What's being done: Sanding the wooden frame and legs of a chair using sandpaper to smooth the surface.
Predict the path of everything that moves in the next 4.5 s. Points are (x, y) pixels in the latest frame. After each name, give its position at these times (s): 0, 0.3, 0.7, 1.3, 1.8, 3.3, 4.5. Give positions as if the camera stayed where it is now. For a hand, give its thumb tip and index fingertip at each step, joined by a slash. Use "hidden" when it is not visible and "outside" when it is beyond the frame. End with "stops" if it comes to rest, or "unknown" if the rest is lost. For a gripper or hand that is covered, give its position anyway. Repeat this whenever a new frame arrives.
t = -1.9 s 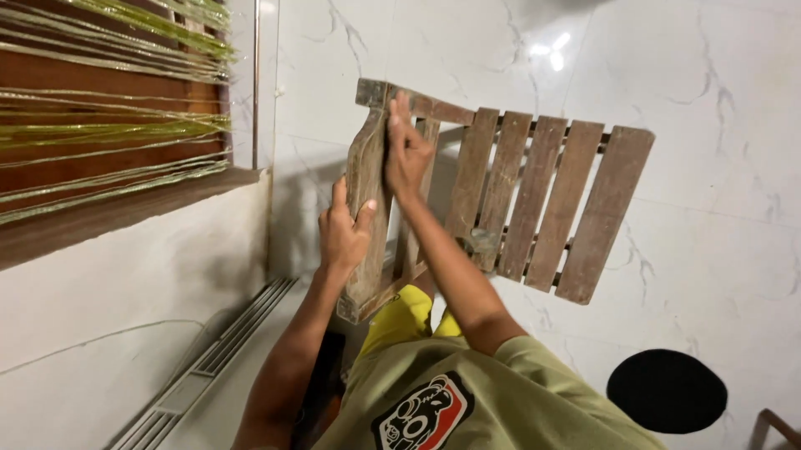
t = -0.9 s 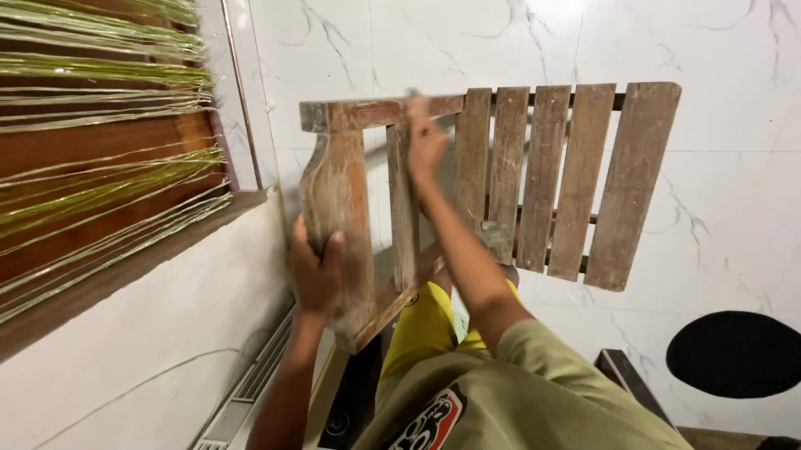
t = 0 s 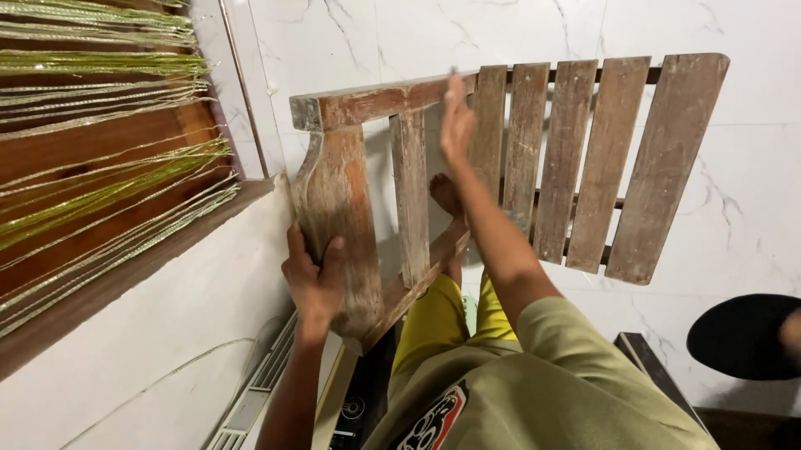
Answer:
wooden slatted chair: (483, 165) (482, 162) (481, 167) (492, 175) (491, 183) (493, 200) (484, 209)
folded gray sandpaper piece: (453, 77) (444, 80) (435, 86) (438, 77) (445, 98) (392, 98) (403, 94)
left hand: (336, 239)/(309, 220) (338, 240)/(307, 221) (341, 240)/(314, 222) (344, 244)/(325, 228) (346, 249)/(320, 220) (344, 256)/(310, 225) (348, 252)/(311, 226)
right hand: (454, 88)/(458, 69) (443, 92)/(451, 73) (428, 104)/(442, 82) (436, 92)/(442, 67) (429, 118)/(426, 105) (405, 132)/(401, 95) (408, 110)/(410, 82)

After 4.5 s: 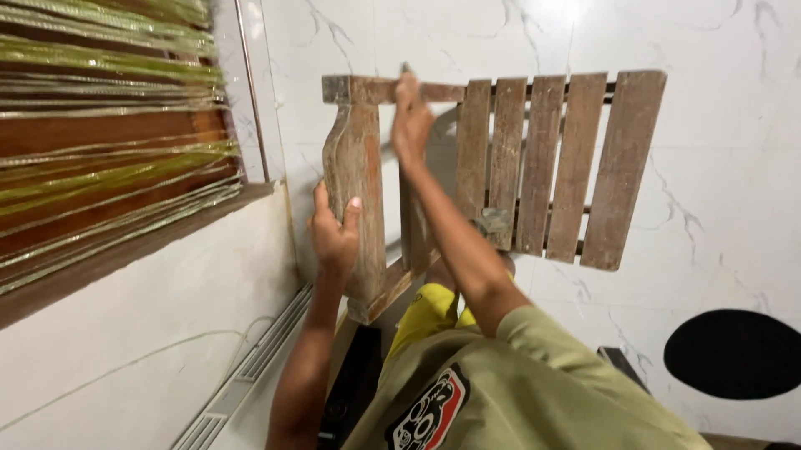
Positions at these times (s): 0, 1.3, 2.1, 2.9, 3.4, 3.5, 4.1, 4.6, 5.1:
wooden slatted chair: (471, 167) (473, 146) (455, 136) (453, 145) (458, 144) (460, 138) (459, 148) (457, 150) (450, 147)
folded gray sandpaper piece: (405, 74) (452, 86) (424, 80) (413, 78) (456, 88) (450, 78) (431, 78) (420, 76) (414, 80)
left hand: (354, 199)/(322, 180) (349, 193)/(323, 178) (343, 188)/(325, 181) (338, 187)/(322, 177) (331, 197)/(314, 179) (330, 195)/(311, 177) (326, 190)/(310, 175) (329, 190)/(314, 178) (334, 194)/(320, 179)
right hand: (409, 83)/(411, 67) (455, 104)/(451, 99) (425, 90)/(414, 114) (439, 113)/(419, 71) (457, 89)/(456, 111) (454, 80)/(445, 97) (435, 88)/(428, 105) (427, 79)/(411, 81) (418, 93)/(409, 119)

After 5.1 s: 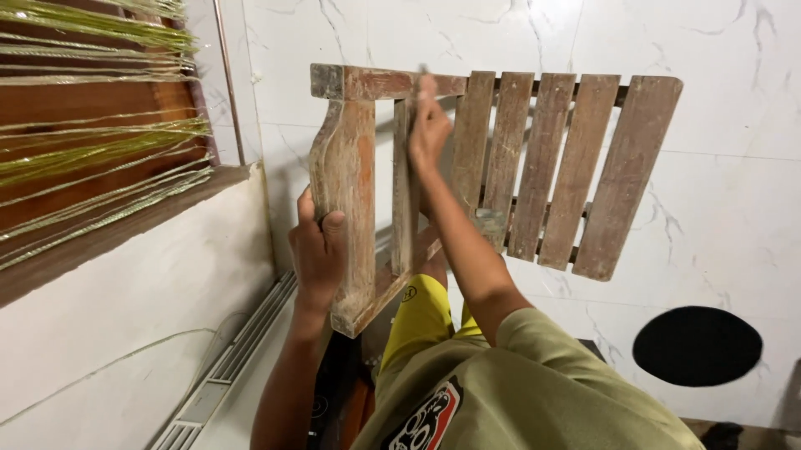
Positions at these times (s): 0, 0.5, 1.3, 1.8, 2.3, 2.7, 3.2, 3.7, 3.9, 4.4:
wooden slatted chair: (469, 162) (472, 157) (474, 156) (475, 161) (479, 168) (471, 178) (473, 194) stops
folded gray sandpaper piece: (424, 75) (461, 86) (446, 69) (408, 75) (406, 76) (381, 78) (413, 81) (373, 89) (420, 78) (392, 73)
left hand: (335, 214)/(316, 188) (327, 207)/(311, 185) (335, 211)/(322, 189) (337, 211)/(317, 188) (342, 215)/(319, 192) (346, 217)/(324, 193) (346, 225)/(324, 194) stops
right hand: (429, 91)/(415, 119) (463, 87)/(457, 107) (452, 69)/(438, 99) (403, 103)/(409, 78) (409, 104)/(406, 85) (384, 110)/(383, 83) (412, 96)/(408, 135) (368, 125)/(374, 93) (424, 82)/(413, 119) (387, 96)/(386, 75)

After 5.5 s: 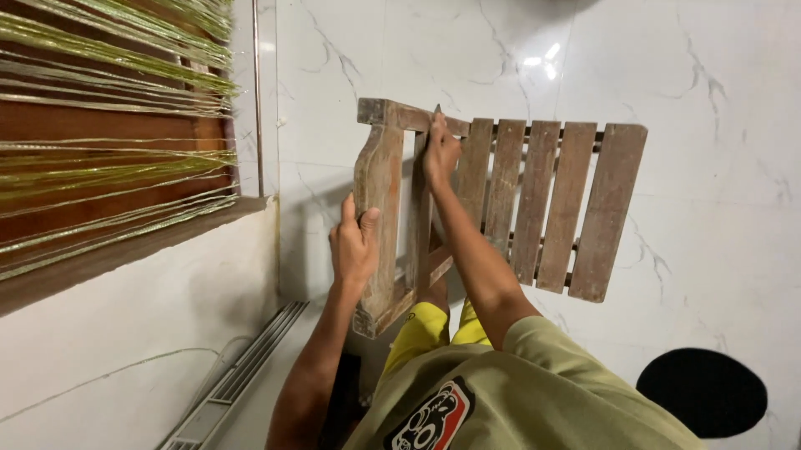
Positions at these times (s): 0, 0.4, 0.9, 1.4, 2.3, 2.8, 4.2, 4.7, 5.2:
wooden slatted chair: (473, 200) (486, 179) (496, 169) (493, 164) (498, 176) (494, 182) (475, 204) (481, 205) (484, 204)
folded gray sandpaper piece: (438, 112) (445, 112) (462, 114) (464, 110) (436, 101) (402, 122) (378, 209) (384, 227) (387, 265)
left hand: (369, 212)/(350, 192) (368, 206)/(344, 191) (359, 195)/(342, 185) (358, 194)/(344, 185) (363, 202)/(344, 189) (356, 208)/(346, 191) (353, 222)/(352, 190) (356, 224)/(356, 194) (349, 223)/(354, 198)
right hand: (435, 128)/(437, 116) (442, 128)/(441, 120) (467, 117)/(448, 124) (466, 111)/(459, 106) (432, 117)/(434, 108) (395, 152)/(397, 131) (373, 234)/(374, 208) (379, 246)/(376, 220) (382, 285)/(378, 260)

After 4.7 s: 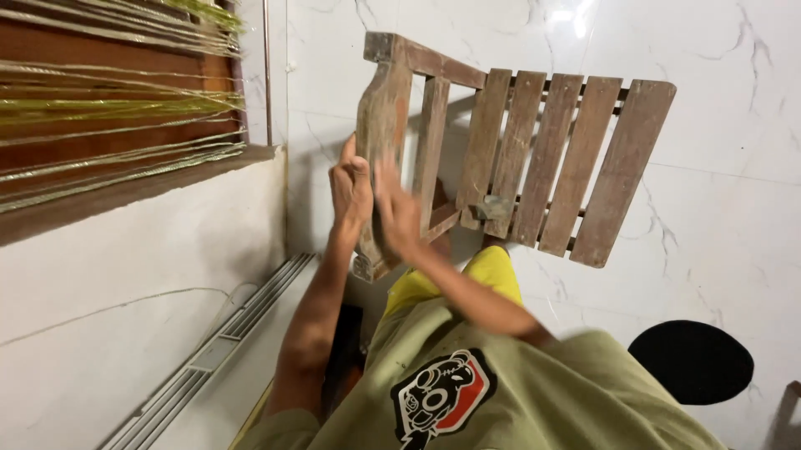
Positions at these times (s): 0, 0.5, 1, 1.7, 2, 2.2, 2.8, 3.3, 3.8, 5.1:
wooden slatted chair: (483, 150) (486, 151) (485, 164) (488, 176) (495, 177) (498, 172) (487, 183) (484, 189) (516, 204) (457, 246)
folded gray sandpaper piece: (383, 169) (384, 208) (387, 195) (392, 245) (402, 155) (393, 223) (400, 197) (394, 248) (429, 261) (385, 254)
left hand: (354, 161)/(357, 133) (348, 160)/(355, 138) (357, 166)/(357, 136) (380, 166)/(364, 142) (375, 163)/(362, 139) (375, 166)/(370, 143) (379, 171)/(368, 141) (386, 169)/(371, 143) (423, 248)/(407, 223) (373, 253)/(359, 232)
right hand: (377, 188)/(376, 161) (379, 227)/(376, 202) (385, 218)/(388, 189) (385, 274)/(385, 251) (391, 199)/(395, 170) (388, 243)/(383, 220) (405, 213)/(404, 181) (388, 276)/(390, 251) (419, 292)/(422, 272) (382, 259)/(389, 254)

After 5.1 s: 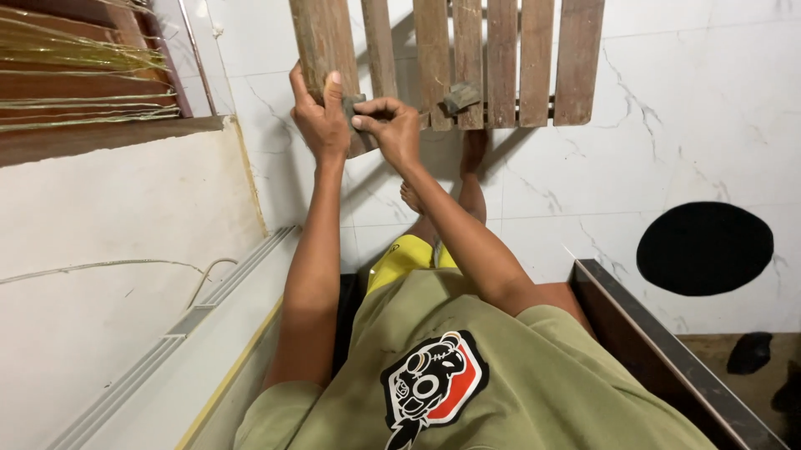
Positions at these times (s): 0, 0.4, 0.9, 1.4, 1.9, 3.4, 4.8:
wooden slatted chair: (432, 44) (431, 32) (434, 30) (430, 30) (441, 32) (440, 37) (438, 28)
folded gray sandpaper piece: (354, 109) (349, 111) (349, 108) (394, 136) (376, 135) (356, 136) (422, 118)
left hand: (332, 74)/(310, 61) (328, 73)/(305, 56) (323, 70)/(301, 56) (326, 71)/(304, 54) (320, 69)/(299, 59) (333, 67)/(317, 48) (331, 70)/(305, 44)
right hand: (352, 116)/(359, 108) (344, 130)/(355, 89) (345, 131)/(355, 92) (402, 133)/(399, 121) (357, 156)/(372, 124) (371, 176)/(350, 135) (415, 128)/(418, 112)

